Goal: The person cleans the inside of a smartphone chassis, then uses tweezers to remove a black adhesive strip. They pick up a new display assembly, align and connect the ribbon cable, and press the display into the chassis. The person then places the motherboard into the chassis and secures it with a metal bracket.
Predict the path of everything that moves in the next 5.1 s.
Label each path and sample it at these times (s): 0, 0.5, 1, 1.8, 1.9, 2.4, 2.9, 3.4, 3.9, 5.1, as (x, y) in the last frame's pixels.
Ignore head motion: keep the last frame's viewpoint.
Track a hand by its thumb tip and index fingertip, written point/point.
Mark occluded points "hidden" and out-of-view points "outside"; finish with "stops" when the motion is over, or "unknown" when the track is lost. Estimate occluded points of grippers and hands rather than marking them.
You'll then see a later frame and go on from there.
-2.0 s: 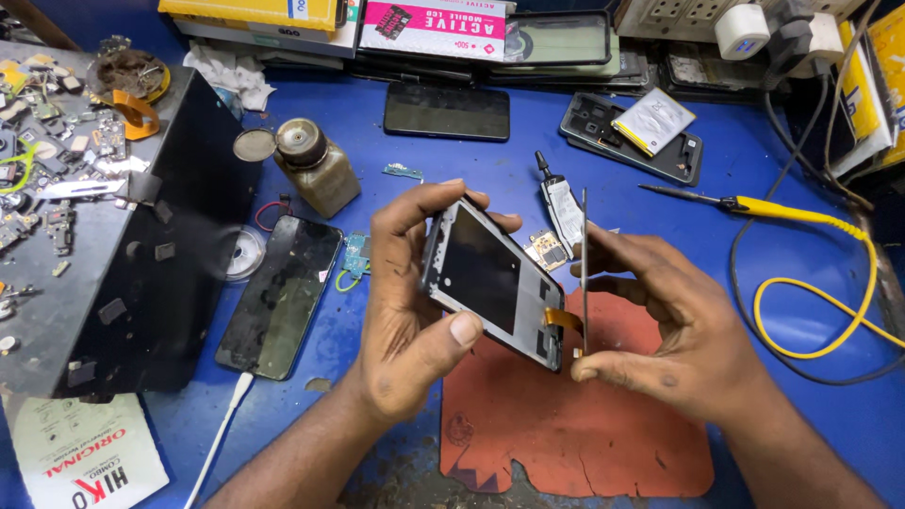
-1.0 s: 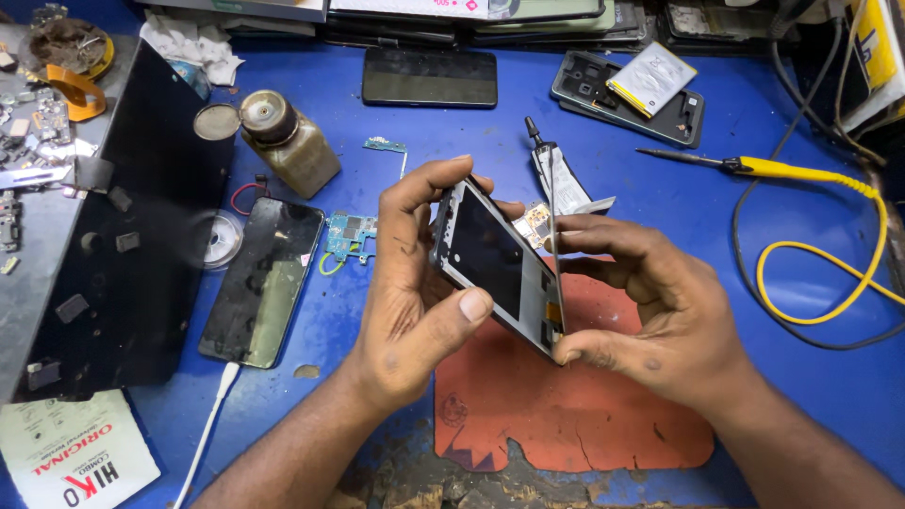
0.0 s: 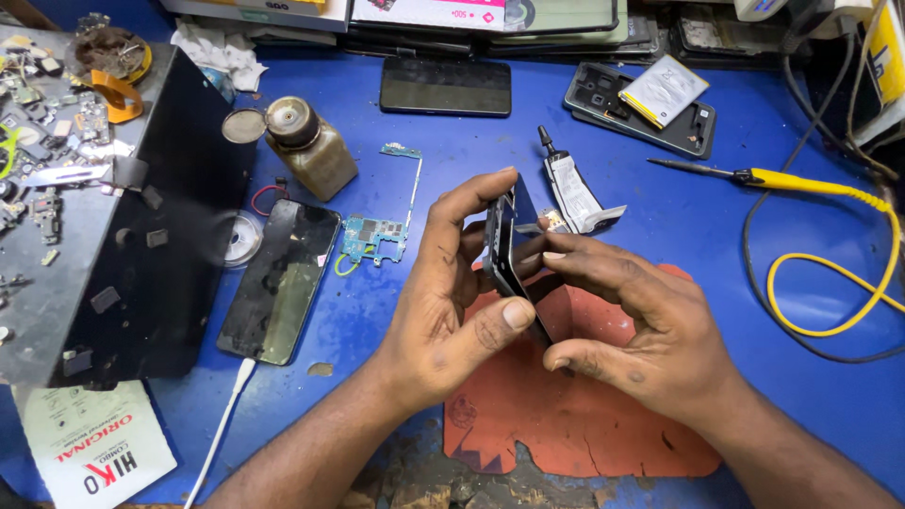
smartphone chassis: (511, 269) (509, 270) (527, 276) (499, 263) (495, 259) (498, 264) (507, 290) (595, 224) (503, 312) (613, 213)
black display assembly: (529, 257) (520, 261) (528, 273) (501, 261) (497, 258) (499, 262) (507, 289) (595, 222) (503, 311) (613, 211)
left hand: (530, 310)/(500, 177) (525, 310)/(497, 177) (512, 285)/(507, 168) (464, 226)/(469, 162) (458, 224)/(462, 161) (460, 223)/(467, 163) (485, 246)/(500, 182) (526, 271)/(530, 270) (418, 189)/(447, 276) (541, 299)/(520, 311)
right hand: (549, 363)/(553, 257) (539, 362)/(543, 257) (547, 345)/(544, 266) (606, 277)/(586, 254) (602, 280)/(589, 261) (602, 287)/(598, 282) (566, 327)/(541, 297) (591, 293)/(592, 238) (547, 368)/(553, 329) (607, 280)/(613, 228)

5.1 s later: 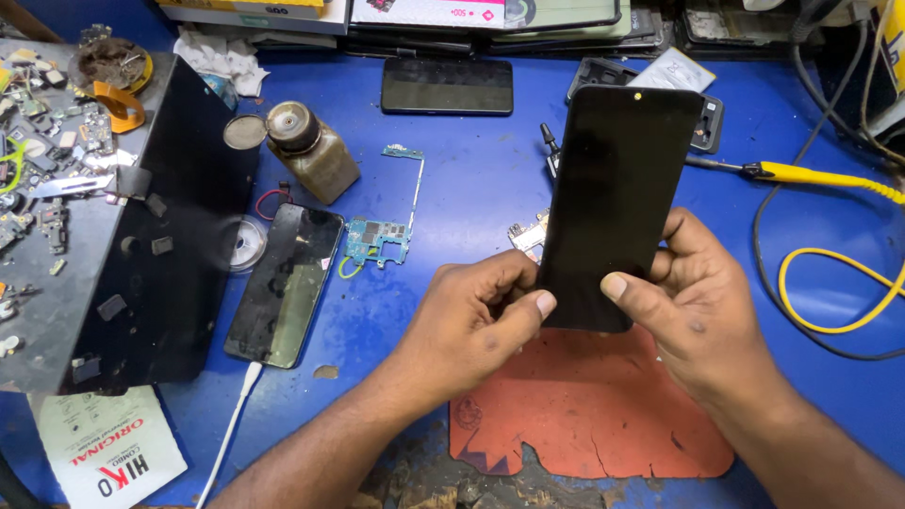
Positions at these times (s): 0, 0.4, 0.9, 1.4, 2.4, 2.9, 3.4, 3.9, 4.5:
smartphone chassis: (617, 211) (577, 267) (512, 351) (536, 335) stops
black display assembly: (617, 209) (575, 274) hidden hidden hidden hidden hidden hidden hidden
left hand: (544, 300)/(524, 312) (438, 204)/(456, 199) (515, 279)/(504, 276) (565, 393)/(569, 295) (553, 385)/(559, 295) (554, 388)/(553, 297) (553, 389)/(556, 299) (564, 387)/(552, 294) (557, 393)/(553, 298)
right hand: (612, 280)/(617, 226) (639, 296)/(654, 276) (581, 404)/(567, 369) (649, 293)/(638, 268) (648, 359)/(613, 321) (628, 344)/(617, 327) (631, 347)/(609, 313) (637, 361)/(611, 319) (639, 367)/(617, 327)

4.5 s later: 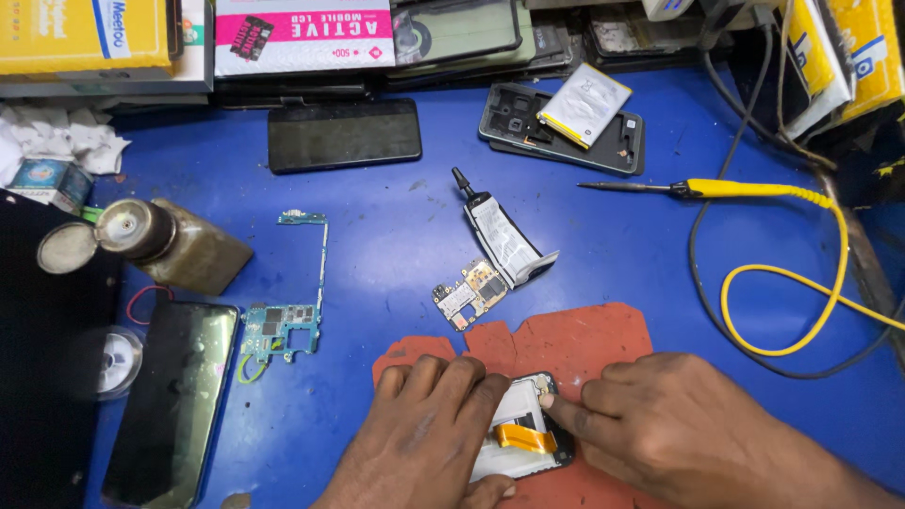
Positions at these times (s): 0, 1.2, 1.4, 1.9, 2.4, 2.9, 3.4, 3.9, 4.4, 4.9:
right hand: (596, 452)/(567, 406) (582, 454)/(558, 405) (587, 456)/(565, 406) (578, 458)/(555, 412) (573, 450)/(554, 411) (580, 441)/(564, 411) (573, 447)/(555, 410) (581, 445)/(565, 416) (582, 443)/(565, 409) (572, 443)/(558, 404)

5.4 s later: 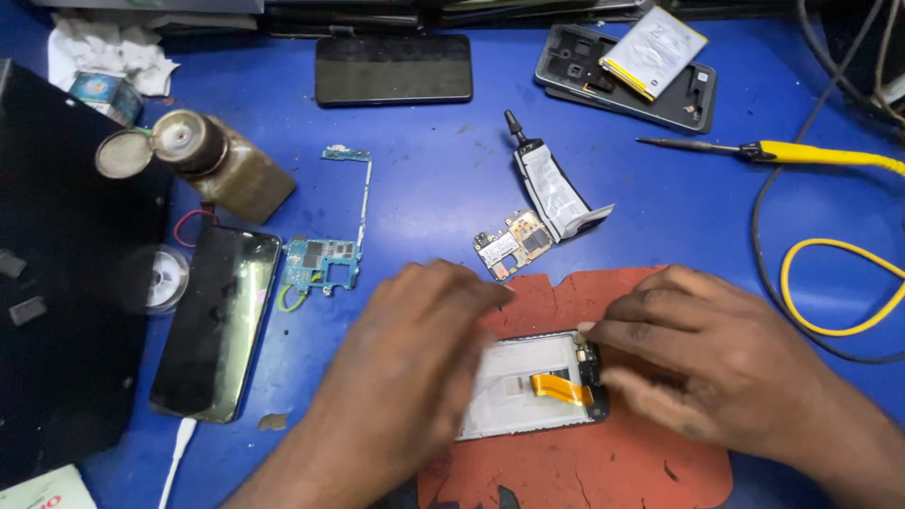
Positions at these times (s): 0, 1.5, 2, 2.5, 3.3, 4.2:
smartphone chassis: (512, 385) (542, 386) (538, 386) (535, 387) (556, 401) (556, 401)
small gold and silver motherboard: (513, 245) (513, 245) (513, 245) (513, 245) (522, 241) (577, 315)
left hand: (479, 355)/(499, 303) (508, 441)/(532, 387) (509, 452)/(534, 386) (494, 465)/(527, 386) (504, 280)/(489, 251) (532, 397)/(565, 308)
right hand: (616, 382)/(596, 333) (601, 412)/(559, 345) (564, 420)/(518, 350) (571, 403)/(527, 348) (603, 325)/(601, 310) (617, 348)/(598, 262)

